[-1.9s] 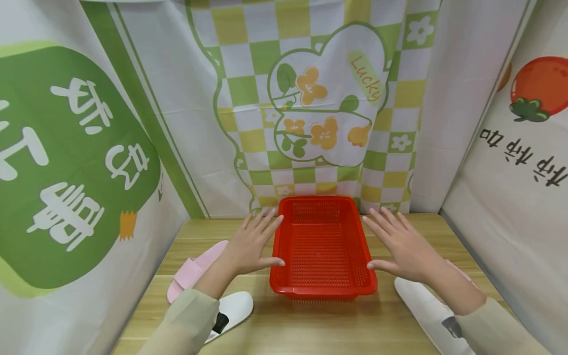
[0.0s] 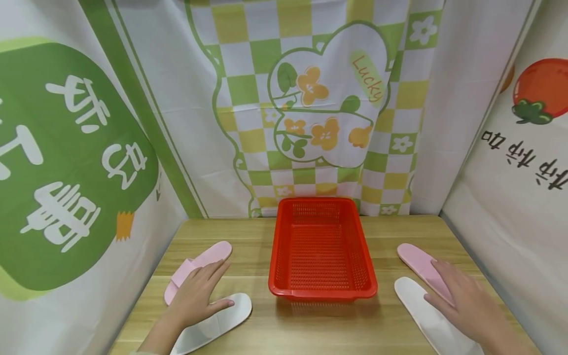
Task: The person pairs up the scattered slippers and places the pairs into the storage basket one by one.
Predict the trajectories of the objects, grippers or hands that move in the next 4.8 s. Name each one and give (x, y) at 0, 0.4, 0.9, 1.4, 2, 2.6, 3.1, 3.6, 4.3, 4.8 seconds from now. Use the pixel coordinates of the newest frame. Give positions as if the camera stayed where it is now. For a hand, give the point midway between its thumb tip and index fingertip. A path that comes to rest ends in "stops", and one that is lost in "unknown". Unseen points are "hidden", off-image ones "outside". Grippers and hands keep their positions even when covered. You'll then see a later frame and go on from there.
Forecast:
left hand: (226, 279) (213, 293) (205, 303) (202, 312) (200, 316) (200, 317) (198, 320) stops
right hand: (416, 274) (426, 289) (426, 304) (424, 312) (423, 318) (425, 326) stops

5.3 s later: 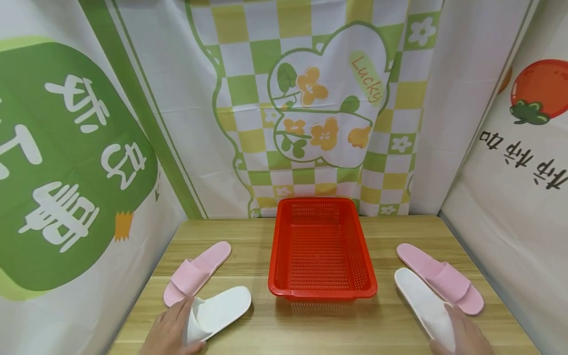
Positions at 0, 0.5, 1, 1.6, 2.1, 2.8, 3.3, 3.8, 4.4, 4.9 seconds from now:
white slipper: (210, 316) (211, 310) (213, 301) (221, 290) (229, 279) (241, 273) (249, 270) (258, 267) (267, 262) (272, 260)
white slipper: (431, 311) (431, 304) (431, 291) (433, 274) (429, 263) (422, 253) (416, 249) (409, 245) (402, 237) (395, 238)
left hand: (193, 316) (193, 311) (196, 300) (204, 290) (211, 281) (221, 273) (229, 271) (238, 267) (247, 260) (253, 258)
right hand: (426, 319) (426, 314) (429, 301) (432, 286) (429, 275) (422, 265) (418, 261) (413, 257) (408, 251) (399, 251)

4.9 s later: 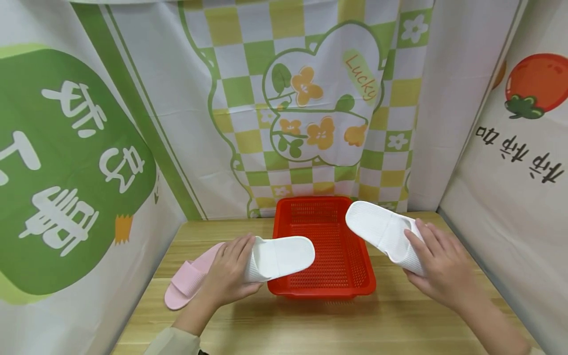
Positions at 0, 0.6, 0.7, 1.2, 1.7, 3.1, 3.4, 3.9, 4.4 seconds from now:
white slipper: (271, 259) (280, 258) (281, 258) (287, 256) (290, 255) (290, 255) (290, 256) (292, 257) (296, 257)
white slipper: (390, 235) (377, 241) (375, 242) (364, 247) (355, 250) (341, 255) (339, 257) (334, 259) (331, 260)
left hand: (252, 258) (260, 256) (261, 256) (268, 254) (272, 252) (284, 252) (287, 253) (288, 253) (292, 253)
right hand: (395, 248) (383, 251) (382, 252) (371, 255) (363, 256) (350, 263) (347, 266) (343, 267) (338, 269)

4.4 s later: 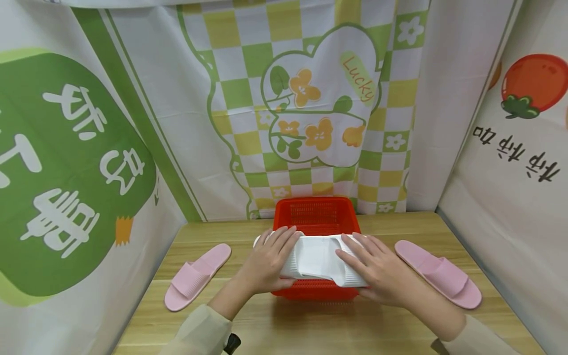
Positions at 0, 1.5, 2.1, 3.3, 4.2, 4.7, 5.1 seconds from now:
white slipper: (295, 257) (303, 259) (308, 259) stops
left hand: (291, 253) (300, 257) (303, 257) stops
right hand: (337, 268) (329, 268) (326, 268) (322, 268) (321, 268) (324, 274) (323, 276)

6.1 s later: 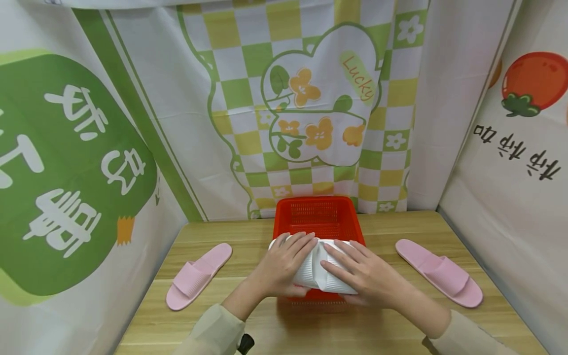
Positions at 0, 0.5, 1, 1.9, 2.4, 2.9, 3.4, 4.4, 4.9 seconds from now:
white slipper: (311, 263) (310, 264) (311, 259) (312, 251) (316, 242) (320, 235) (320, 232) (319, 225) (321, 224)
white slipper: (326, 265) (326, 266) (325, 264) (330, 258) (331, 249) (333, 244) (332, 240) (328, 236) (329, 236)
right hand: (320, 276) (322, 275) (322, 275) (328, 266) (329, 256) (328, 250) (327, 247) (318, 237) (318, 236)

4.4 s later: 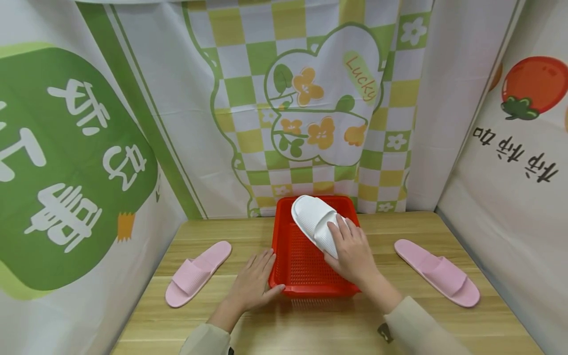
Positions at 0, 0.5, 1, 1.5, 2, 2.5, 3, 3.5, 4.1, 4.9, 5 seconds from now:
white slipper: (320, 224) (322, 223) (324, 223) (327, 227) (328, 232) (329, 235) (330, 239) stops
white slipper: (329, 235) (330, 234) (331, 235) (331, 238) (332, 242) (332, 245) (334, 249) stops
right hand: (319, 236) (319, 235) (318, 234) (318, 236) (317, 240) (316, 242) (317, 244) (318, 245) (316, 248) stops

